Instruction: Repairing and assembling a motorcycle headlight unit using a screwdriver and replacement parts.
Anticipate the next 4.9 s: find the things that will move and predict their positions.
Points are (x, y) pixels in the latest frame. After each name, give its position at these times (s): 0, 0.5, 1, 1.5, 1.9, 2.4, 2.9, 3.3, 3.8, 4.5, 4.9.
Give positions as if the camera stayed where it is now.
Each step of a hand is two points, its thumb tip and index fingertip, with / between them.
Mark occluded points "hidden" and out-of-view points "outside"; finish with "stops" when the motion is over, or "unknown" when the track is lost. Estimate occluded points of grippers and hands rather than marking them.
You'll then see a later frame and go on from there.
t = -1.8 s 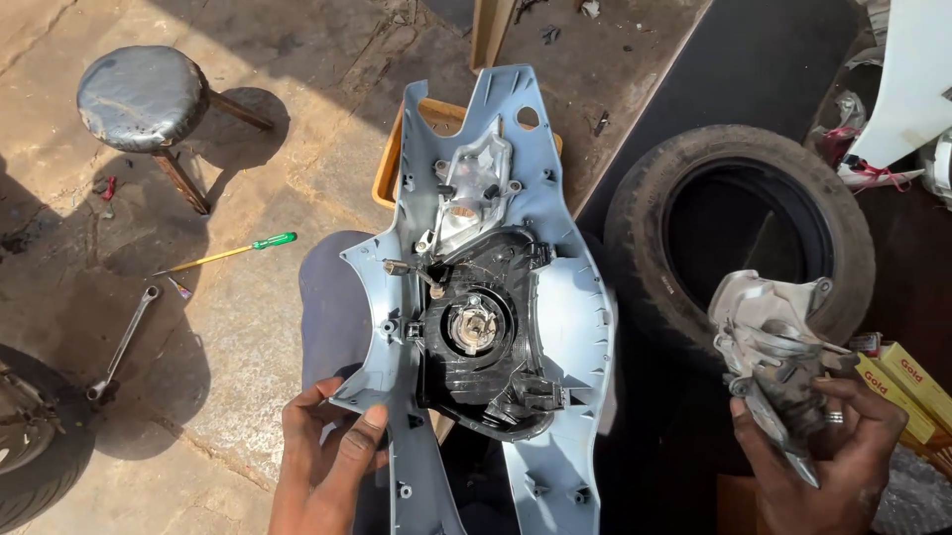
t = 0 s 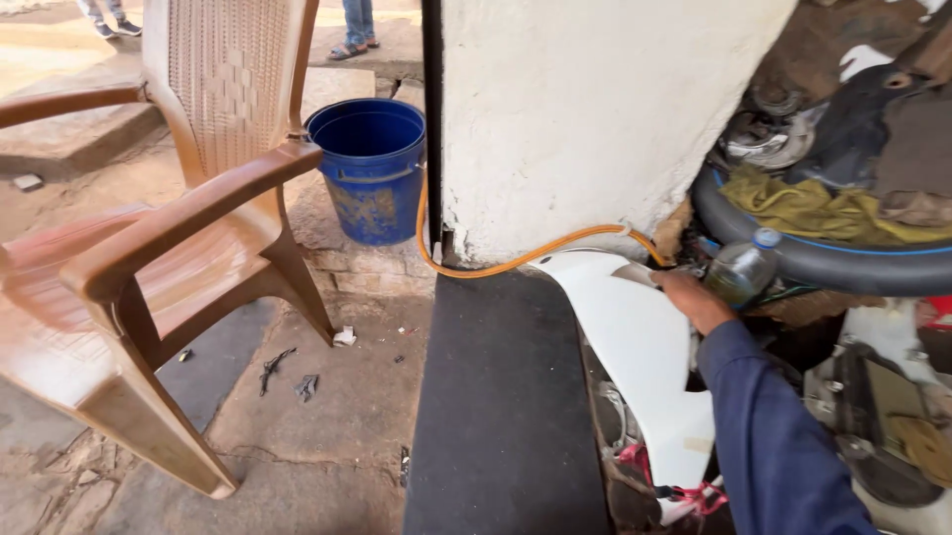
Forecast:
clear-lens indicator lamp with off-white back: hidden (680, 181) outside hidden hidden hidden hidden hidden hidden hidden hidden
white plastic cowl: (643, 357) (584, 368) stops
right hand: (655, 258)/(653, 259) (630, 214)/(645, 204) outside unknown

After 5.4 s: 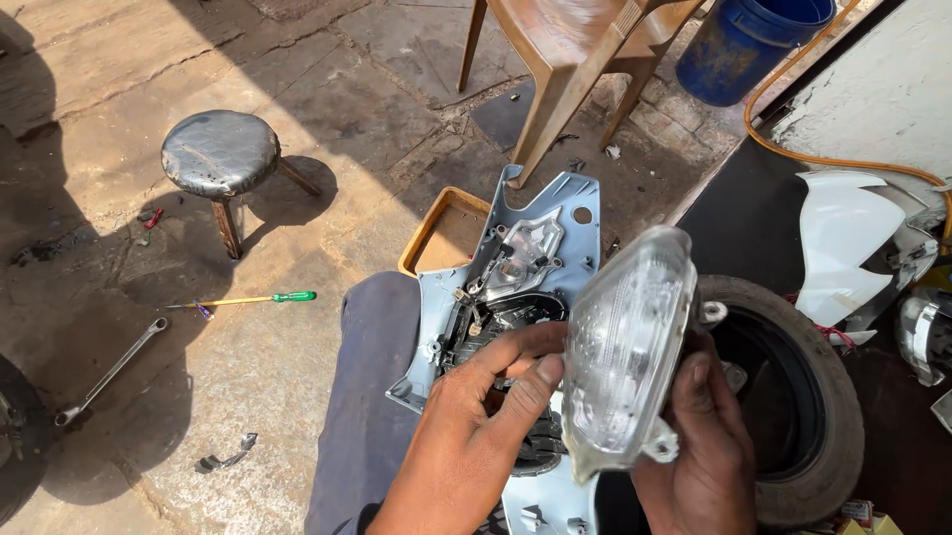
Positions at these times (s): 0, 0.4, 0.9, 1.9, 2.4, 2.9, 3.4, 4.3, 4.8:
light blue headlight cowl with black headlamp: (509, 324) (509, 324) (509, 324) (509, 324) (442, 329) (458, 325) (455, 325) (462, 322) (496, 313)
clear-lens indicator lamp with off-white back: (628, 354) (573, 427) (531, 409) (508, 452) (492, 518) (480, 500) (476, 492) (480, 496) (489, 477)
left hand: (554, 378)/(559, 348) (513, 428)/(507, 397) (501, 471)/(449, 395) (513, 525)/(479, 479) (412, 440)/(395, 428) (446, 460)/(426, 429) (443, 464)/(422, 427) (443, 461)/(422, 422) (451, 467)/(419, 405)
right hand: (702, 364)/(645, 335) (606, 420)/(612, 398) (595, 502)/(609, 484) (545, 478)/(541, 420) outside/(505, 477) (489, 505)/(492, 494) (470, 480)/(472, 474) (485, 481)/(473, 469) (588, 401)/(589, 395)

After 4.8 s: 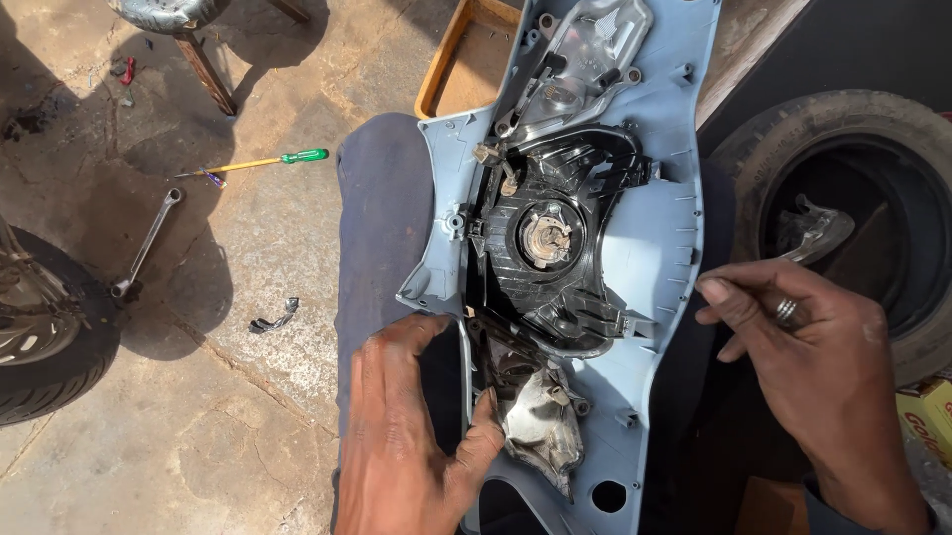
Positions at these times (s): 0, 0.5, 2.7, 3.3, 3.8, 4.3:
light blue headlight cowl with black headlamp: (555, 238) (729, 268) hidden hidden (588, 171) (589, 262)
clear-lens indicator lamp with off-white back: (538, 416) (594, 460) hidden hidden hidden (596, 399)
small screw: hidden hidden hidden hidden (887, 188) (630, 366)
left hand: (488, 402)/(440, 324) (582, 437)/(573, 429) unknown
right hand: (677, 305)/(674, 293) (671, 372)/(647, 366) (483, 75)/(483, 70) (490, 72)/(490, 76) (879, 198)/(865, 188) (646, 383)/(634, 364)

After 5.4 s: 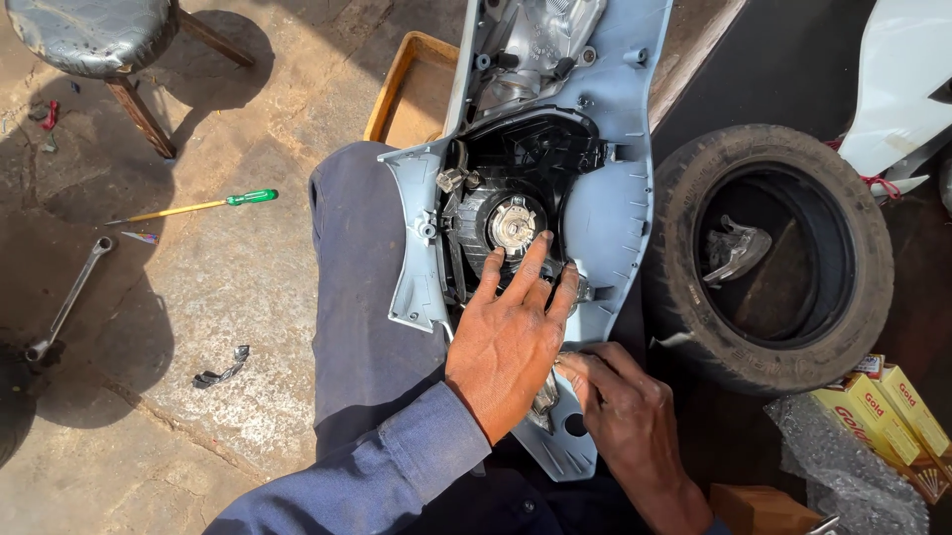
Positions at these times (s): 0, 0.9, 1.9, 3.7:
light blue headlight cowl with black headlamp: (519, 223) (525, 221) (536, 215) (516, 197)
clear-lens indicator lamp with off-white back: (543, 395) (551, 389) (536, 361) hidden
shiny chrome indicator lamp: hidden outside outside (646, 355)
left hand: (541, 342)/(564, 265) (534, 331)/(576, 263) (554, 253)/(538, 233) (622, 392)/(524, 293)
right hand: (577, 371)/(574, 354) (558, 378)/(556, 360) (716, 475)/(745, 470) (690, 378)/(718, 327)

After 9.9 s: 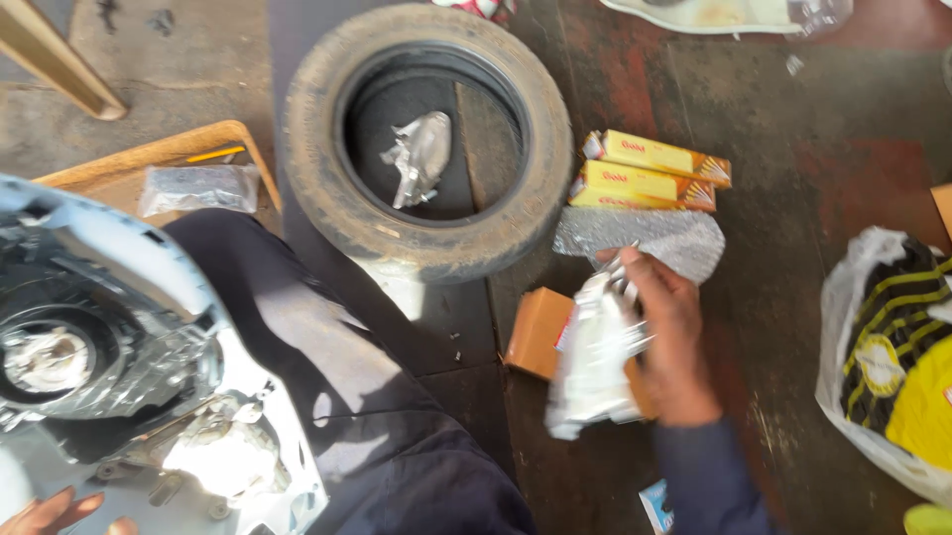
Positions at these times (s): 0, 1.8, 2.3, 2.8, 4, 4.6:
light blue headlight cowl with black headlamp: (82, 357) (68, 378) (108, 363) (157, 347) (47, 402) (103, 391)
left hand: (97, 499)/(64, 458) outside outside/(111, 521) outside/(153, 508) outside outside

